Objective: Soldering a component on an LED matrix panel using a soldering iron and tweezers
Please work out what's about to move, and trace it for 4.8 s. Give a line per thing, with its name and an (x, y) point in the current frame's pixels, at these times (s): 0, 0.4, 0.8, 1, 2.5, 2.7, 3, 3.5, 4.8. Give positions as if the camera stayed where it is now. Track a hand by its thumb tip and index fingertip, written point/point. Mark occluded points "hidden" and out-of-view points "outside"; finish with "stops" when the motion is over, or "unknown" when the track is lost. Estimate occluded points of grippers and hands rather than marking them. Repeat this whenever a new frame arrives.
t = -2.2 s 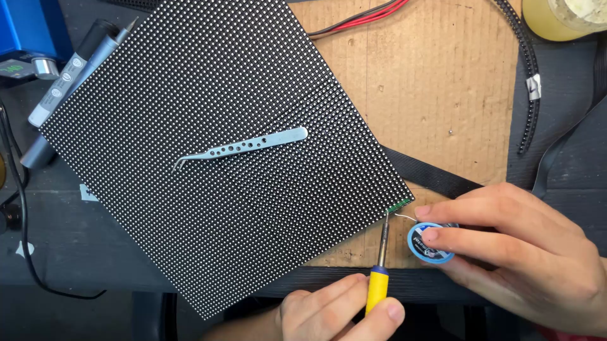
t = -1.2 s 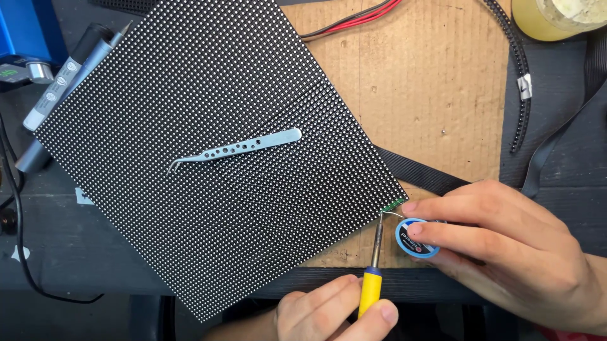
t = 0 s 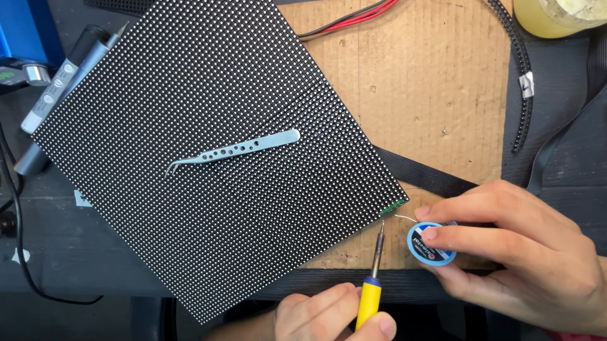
yellow and blue soldering iron: (369, 301) (370, 301) (372, 300) (373, 300) outside outside outside outside outside
blue spool of solder wire: (432, 243) (436, 245) (449, 254) (448, 254) hidden hidden outside hidden hidden
LED matrix panel: (219, 159) (219, 159) (219, 159) (219, 159) (219, 159) (219, 159) (219, 159) (219, 159) (167, 205)
right hand: (425, 254)/(428, 232) (426, 253)/(432, 236) (430, 262)/(445, 245) (430, 260)/(443, 244) unknown

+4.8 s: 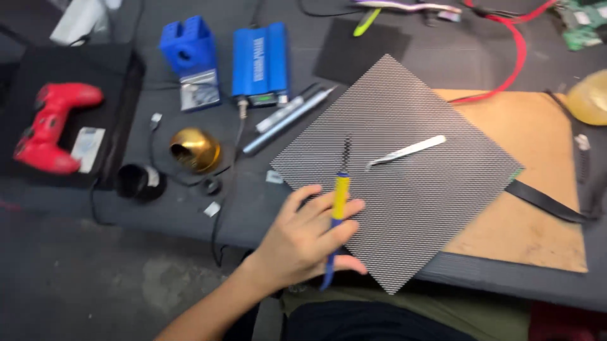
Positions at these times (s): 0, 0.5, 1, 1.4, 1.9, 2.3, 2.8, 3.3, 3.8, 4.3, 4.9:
yellow and blue soldering iron: (340, 197) (357, 214) (362, 228) (359, 230) (364, 267) (380, 269) (394, 240) (397, 235) (398, 238) (395, 242) (436, 210)
LED matrix panel: (394, 169) (393, 170) (392, 181) (408, 175) (403, 209) (416, 200) (429, 191) (436, 188) (438, 194) (439, 197) (494, 191)
silver curved tweezers: (407, 152) (407, 152) (407, 152) (407, 152) (413, 155) (415, 169) (466, 88) (449, 67) (447, 72) stops
black tweezers: (429, 2) (429, 2) (429, 2) (429, 2) (429, 2) (429, 2) (429, 2) (429, 2) outside hidden hidden
left hand: (370, 273)/(350, 228) (384, 284)/(363, 240) (393, 300)/(366, 259) (392, 307)/(368, 260) outside/(376, 295) (383, 297)/(393, 301) (446, 318)/(413, 269) (451, 306)/(420, 262) (450, 310)/(419, 265) (445, 317)/(413, 271) (506, 315)/(494, 270)

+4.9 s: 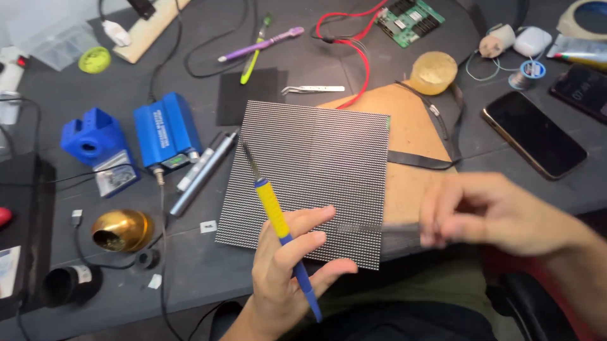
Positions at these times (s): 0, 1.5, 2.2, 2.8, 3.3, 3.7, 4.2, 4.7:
yellow and blue soldering iron: (273, 209) (345, 123) (380, 113) (383, 148) (380, 153) (381, 152) (383, 147) (385, 147)
LED matrix panel: (308, 180) (340, 142) (347, 121) (334, 137) stops
black tweezers: hidden (465, 116) (458, 125) (454, 127) (452, 128) (453, 129) (465, 143) (462, 147)
tiny LED component: hidden hidden (416, 139) (416, 139) (416, 139) (416, 138) (415, 148) (410, 154)
left hand: (353, 268)/(321, 237) (366, 161)/(363, 147) (390, 137)/(391, 124) (392, 153)/(396, 150) (391, 157)/(395, 153) (391, 155)/(396, 151) (392, 151)/(397, 147) (393, 150)/(398, 148)
right hand: (444, 224)/(447, 231) (443, 111)/(430, 102) (439, 118)/(429, 109) (433, 121)/(423, 107) (432, 120)/(422, 110) (432, 120)/(424, 111) (442, 136)/(427, 122) (431, 139)/(424, 126)

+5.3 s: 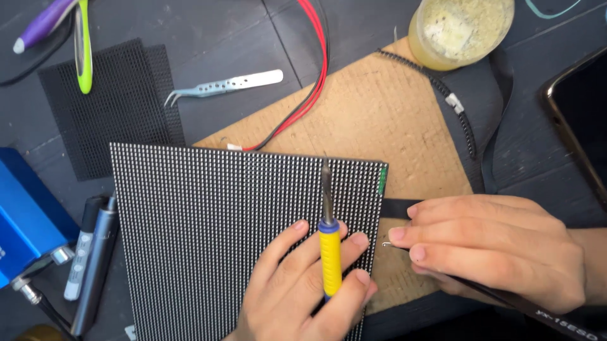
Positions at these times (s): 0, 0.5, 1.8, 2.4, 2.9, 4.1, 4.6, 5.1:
yellow and blue soldering iron: (331, 262) (305, 232) (315, 229) (308, 228) (307, 227) (227, 293) outside (189, 303)
black tweezers: (498, 296) (476, 319) (481, 310) (475, 309) (482, 307) hidden hidden outside
tiny LED component: (384, 245) (366, 263) (368, 266) (368, 265) (370, 264) hidden hidden hidden
left hand: (369, 283)/(361, 278) (352, 276)/(345, 269) (355, 273)/(357, 271) (363, 274)/(352, 266) (360, 272)/(353, 267) outside outside outside
right hand: (435, 277)/(415, 254) (417, 297)/(393, 276) (414, 288)/(396, 275) stops

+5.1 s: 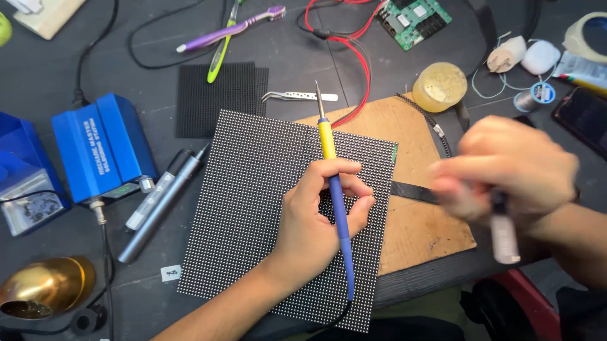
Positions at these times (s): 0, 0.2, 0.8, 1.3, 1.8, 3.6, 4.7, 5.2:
yellow and blue soldering iron: (327, 140) (322, 135) (325, 130) (331, 129) (331, 131) (326, 140) (332, 135) (342, 132)
black tweezers: (502, 223) (434, 219) (430, 210) (438, 211) (439, 210) hidden (428, 195) (431, 196)
tiny LED component: hidden (372, 190) (373, 181) (377, 178) (377, 179) (375, 183) (375, 181) (384, 179)
left hand: (369, 199)/(355, 168) (366, 192)/(347, 161) (370, 185)/(350, 153) (375, 184)/(353, 153) (375, 185)/(354, 155) (372, 191)/(354, 159) (372, 180)/(356, 153) (382, 183)/(365, 153)
right hand: (448, 180)/(443, 175) (383, 210)/(382, 193) (380, 202)/(377, 183) (386, 198)/(381, 181) (389, 197)/(381, 180) (466, 150)/(490, 188) (392, 193)/(380, 190) (398, 193)/(385, 187)

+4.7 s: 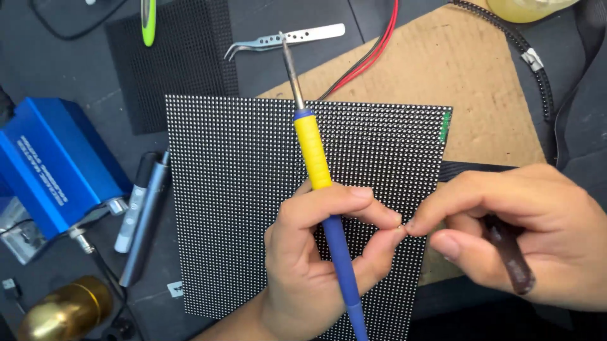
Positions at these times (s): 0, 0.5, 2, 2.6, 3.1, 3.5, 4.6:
yellow and blue soldering iron: (313, 152) (329, 150) (344, 154) (351, 159) (354, 162) stops
black tweezers: (507, 252) (514, 246) outside outside outside outside outside
tiny LED component: (401, 226) (418, 224) (452, 231) (457, 242) (461, 244) stops
left hand: (396, 228)/(358, 198) (415, 233)/(376, 199) (433, 241)/(392, 211) (443, 245)/(403, 217) (444, 246)/(406, 220) (442, 244)/(405, 219) (444, 246)/(406, 214)
right hand: (435, 238)/(413, 228) (446, 238)/(421, 224) (524, 259)/(491, 245) (550, 283)/(495, 251) (554, 286)/(498, 253) (556, 288)/(500, 254) (567, 289)/(500, 259)

